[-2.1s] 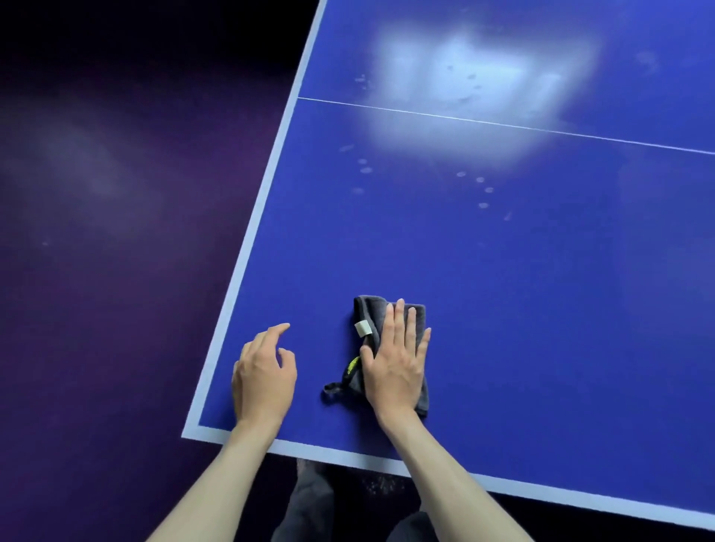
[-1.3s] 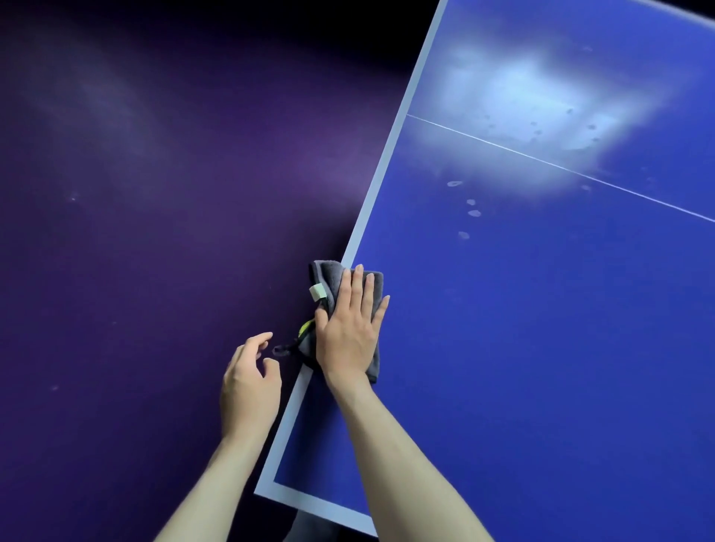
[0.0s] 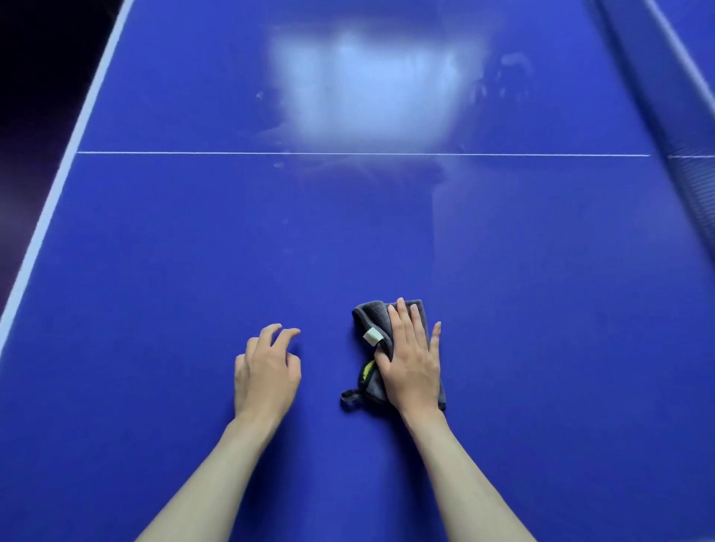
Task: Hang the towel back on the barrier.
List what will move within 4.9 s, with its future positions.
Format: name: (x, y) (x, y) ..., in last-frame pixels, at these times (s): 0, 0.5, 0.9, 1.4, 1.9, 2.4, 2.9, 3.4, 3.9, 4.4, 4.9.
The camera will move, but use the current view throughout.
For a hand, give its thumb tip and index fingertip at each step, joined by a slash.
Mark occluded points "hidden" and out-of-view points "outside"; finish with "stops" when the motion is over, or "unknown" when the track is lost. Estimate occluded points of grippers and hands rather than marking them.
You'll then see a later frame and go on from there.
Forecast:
dark gray towel with yellow-green lining: (399, 355) (416, 295) (384, 289) (178, 305) (39, 297) (61, 232) (127, 234) (277, 236) (400, 242) (417, 200) (375, 191)
left hand: (285, 359)/(291, 336) (291, 342)/(298, 308) (288, 334)/(297, 304) (67, 367)/(83, 347) outside outside/(10, 292) (56, 300)/(54, 279) (217, 274)/(215, 251) (288, 262)/(290, 241) (305, 260)/(307, 235) (274, 252)/(280, 236)
right hand: (384, 353)/(395, 308) (400, 289)/(412, 253) (372, 281)/(386, 247) (162, 300)/(178, 259) (14, 293)/(39, 253) (40, 226)/(59, 193) (113, 229)/(125, 195) (264, 230)/(278, 195) (389, 238)/(402, 203) (403, 191)/(420, 162) (361, 184)/(376, 155)

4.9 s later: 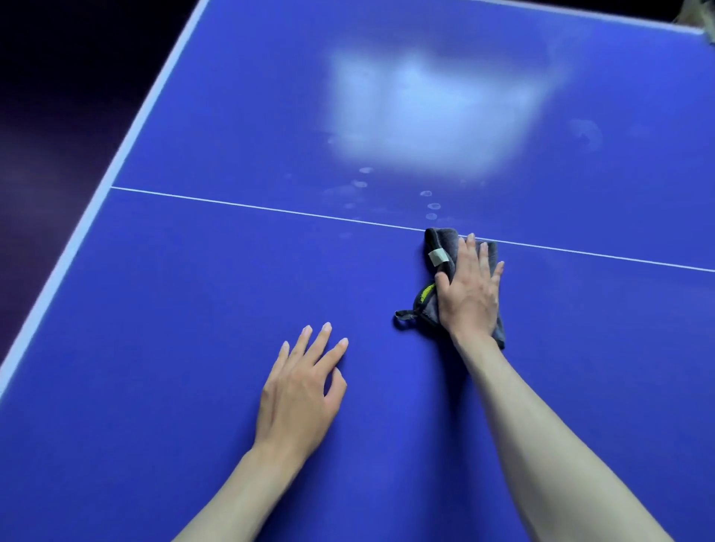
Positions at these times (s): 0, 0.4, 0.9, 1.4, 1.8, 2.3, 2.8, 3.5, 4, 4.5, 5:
dark gray towel with yellow-green lining: (460, 286) (335, 266) (180, 227) (77, 284) (32, 437) outside outside hidden hidden hidden outside
left hand: (332, 372)/(341, 342) (162, 369)/(175, 339) (19, 373)/(52, 335) outside outside outside unknown
right hand: (444, 274)/(468, 241) (319, 255)/(341, 221) (157, 217)/(176, 185) (47, 280)/(63, 242) (17, 431)/(7, 389) outside outside unknown

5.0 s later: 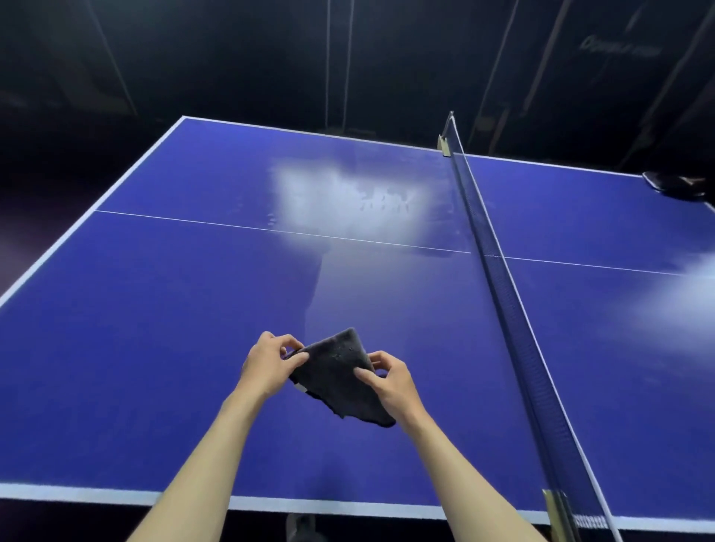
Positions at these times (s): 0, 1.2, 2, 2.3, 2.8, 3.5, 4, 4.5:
dark gray towel with yellow-green lining: (338, 377) (307, 305) (325, 295) (339, 288) (333, 277) (328, 298) (341, 278) (356, 260)
left hand: (305, 352)/(300, 355) (286, 271)/(300, 281) (324, 269)/(339, 280) (309, 270)/(317, 273) (291, 279)/(290, 264) (280, 281)/(293, 259) (287, 274)/(292, 260) (290, 274)/(293, 263)
right hand: (355, 368)/(359, 367) (337, 309)/(333, 308) (321, 285)/(325, 283) (339, 286)/(339, 279) (343, 291)/(324, 270) (337, 316)/(321, 292) (348, 294)/(334, 273) (361, 281)/(347, 260)

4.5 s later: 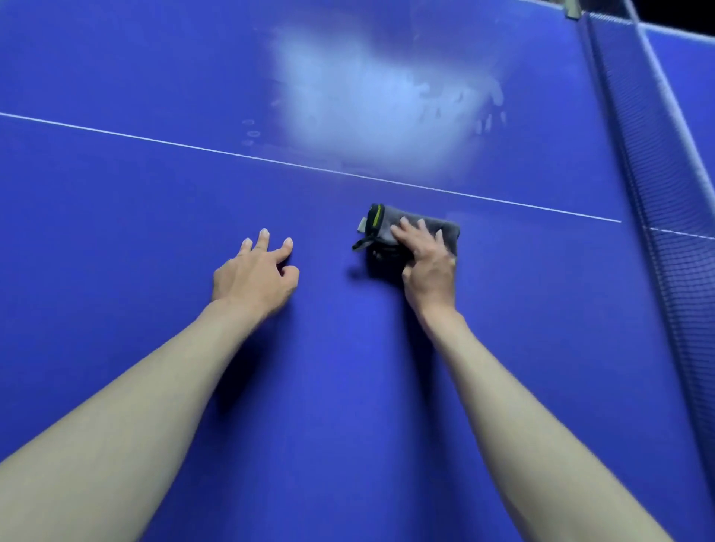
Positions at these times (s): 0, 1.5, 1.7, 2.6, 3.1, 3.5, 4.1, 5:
dark gray towel with yellow-green lining: (412, 235) (479, 341) (489, 441) (521, 219) (551, 423) (568, 323) (575, 237) (620, 387)
left hand: (281, 264)/(288, 236) (388, 294)/(386, 258) (415, 311)/(422, 279) (444, 323)/(449, 287) (469, 305)/(469, 287) (511, 306)/(509, 276) (517, 306)/(512, 275) (546, 310)/(538, 286)
right hand: (418, 277)/(394, 231) (484, 384)/(461, 326) (496, 488)/(471, 423) (528, 252)/(504, 211) (563, 467)/(531, 406) (575, 356)/(556, 306) (583, 271)/(559, 229) (634, 423)/(602, 367)

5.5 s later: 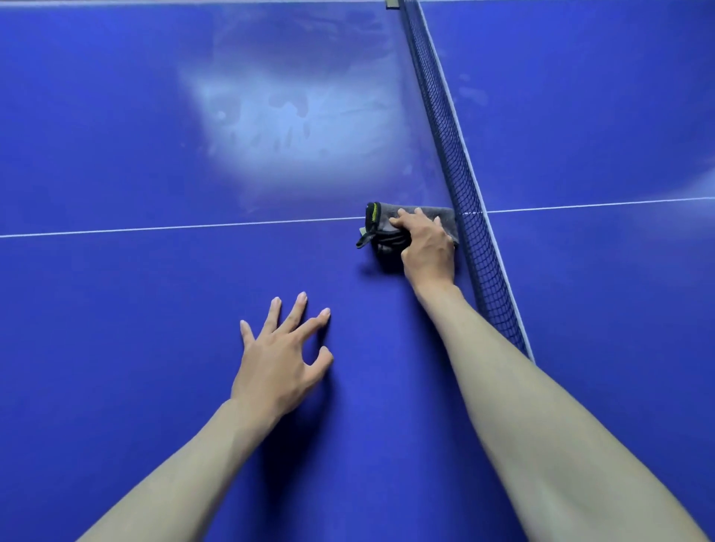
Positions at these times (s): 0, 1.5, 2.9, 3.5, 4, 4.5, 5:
dark gray towel with yellow-green lining: (411, 231) (424, 237) outside outside outside (374, 511) outside
left hand: (324, 348)/(325, 310) (372, 345)/(369, 317) outside outside outside outside outside
right hand: (424, 251)/(397, 222) (436, 241)/(418, 231) outside outside outside outside/(361, 488) outside

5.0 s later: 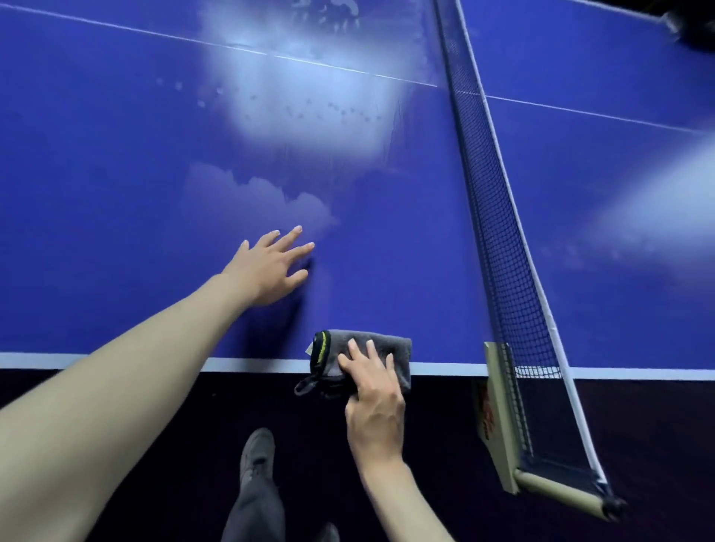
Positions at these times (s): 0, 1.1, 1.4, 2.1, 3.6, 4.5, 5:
dark gray towel with yellow-green lining: (361, 363) (326, 226) (293, 348) (282, 189) (206, 169) (122, 339) (90, 329)
left hand: (304, 270)/(309, 242) (258, 255)/(256, 227) (228, 249)/(241, 234) (159, 244)/(174, 217) (98, 232)/(115, 206) (94, 235)/(117, 211) (97, 238)/(118, 212)
right hand: (365, 397)/(342, 358) (332, 254)/(314, 225) (293, 390)/(272, 345) (285, 205)/(274, 180) (212, 187)/(193, 169) (114, 366)/(94, 339) (82, 348)/(91, 333)

